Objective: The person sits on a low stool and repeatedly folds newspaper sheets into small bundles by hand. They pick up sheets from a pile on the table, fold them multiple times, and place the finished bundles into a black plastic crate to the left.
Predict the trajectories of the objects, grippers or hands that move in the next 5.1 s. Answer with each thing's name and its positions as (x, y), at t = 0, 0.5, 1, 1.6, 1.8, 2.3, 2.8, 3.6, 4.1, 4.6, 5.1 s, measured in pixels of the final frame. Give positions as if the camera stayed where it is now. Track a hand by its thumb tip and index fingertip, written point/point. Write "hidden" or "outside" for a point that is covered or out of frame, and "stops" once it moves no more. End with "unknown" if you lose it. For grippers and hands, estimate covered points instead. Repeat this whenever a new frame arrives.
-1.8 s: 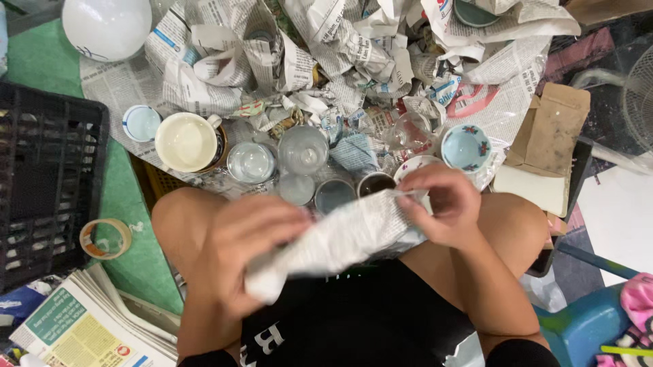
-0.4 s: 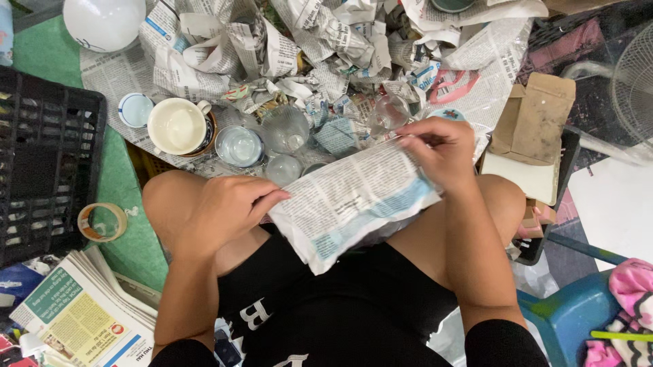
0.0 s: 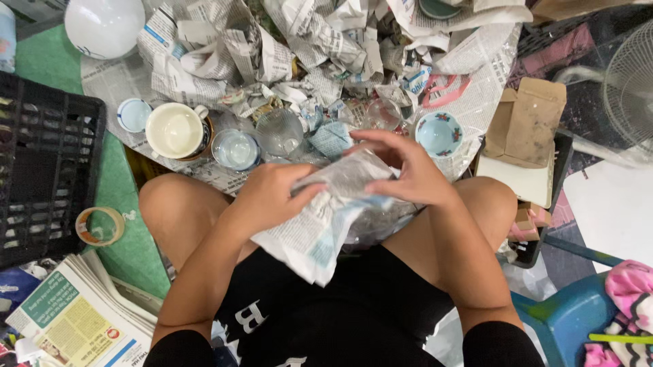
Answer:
folded newspaper sheet: (324, 212) (328, 172) (333, 184) (328, 185) (333, 184) (326, 184) (320, 214) (334, 202) (339, 194) (334, 168) (331, 182)
left hand: (326, 189)/(312, 181) (302, 162)/(302, 151) (300, 170)/(294, 147) (305, 177)/(308, 151) (292, 170)/(298, 162) (281, 170)/(296, 170) (320, 190)/(316, 183) (323, 204)/(313, 190) (320, 191)/(315, 193) (304, 174)/(304, 161) (292, 177)/(302, 183)
right hand: (372, 188)/(368, 146) (355, 172)/(349, 153) (355, 159)/(356, 148) (356, 156)/(355, 147) (362, 166)/(357, 150) (357, 159)/(360, 123) (336, 193)/(329, 173) (352, 176)/(343, 155) (358, 180)/(357, 165) (350, 170)/(349, 163) (370, 169)/(351, 172)

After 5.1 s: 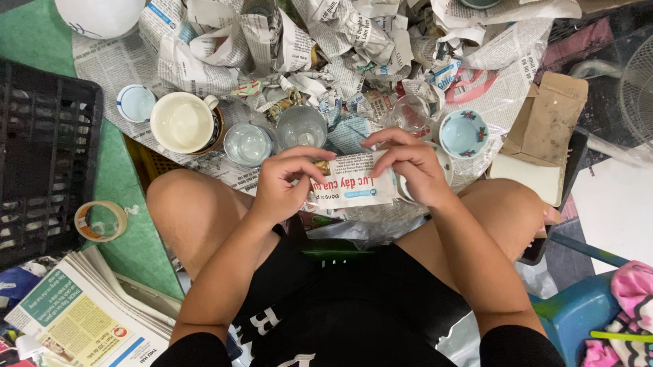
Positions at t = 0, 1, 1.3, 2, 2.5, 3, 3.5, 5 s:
folded newspaper sheet: (352, 181) (358, 204) (358, 187) (350, 195) (348, 183) (343, 173) (344, 179) hidden
left hand: (310, 174)/(322, 181) (344, 194)/(345, 180) (344, 188)/(340, 182) (323, 188)/(339, 192) (332, 185)/(338, 168) (333, 172)/(333, 159) (332, 178)/(332, 168) outside
right hand: (393, 169)/(374, 172) (374, 181)/(368, 172) (376, 182)/(378, 141) (379, 190)/(361, 191) (361, 184)/(357, 160) (357, 178)/(349, 164) (357, 175)/(348, 169) outside

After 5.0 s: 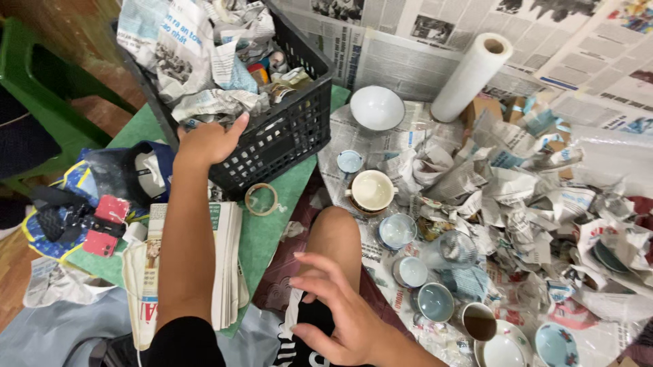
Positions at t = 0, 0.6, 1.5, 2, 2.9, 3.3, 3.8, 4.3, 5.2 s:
newspaper-wrapped cup: (467, 282) (467, 282) (467, 282) (467, 282) (472, 271) (505, 267) (511, 322) (487, 313) (500, 315)
left hand: (250, 116)/(223, 136) (399, 218)/(407, 185) (459, 286)/(490, 289) (461, 311)/(497, 317) (460, 306)/(495, 312) (468, 314)/(496, 314) (468, 302)/(485, 298) (476, 327)/(479, 312) (482, 319)/(504, 320)
right hand: (299, 331)/(300, 281) (385, 278)/(400, 229) (454, 285)/(468, 259) (447, 287)/(454, 267) (461, 293)/(473, 263) (481, 281)/(504, 257) (552, 341)/(529, 318) (490, 320)/(464, 305) (516, 327)/(491, 305)

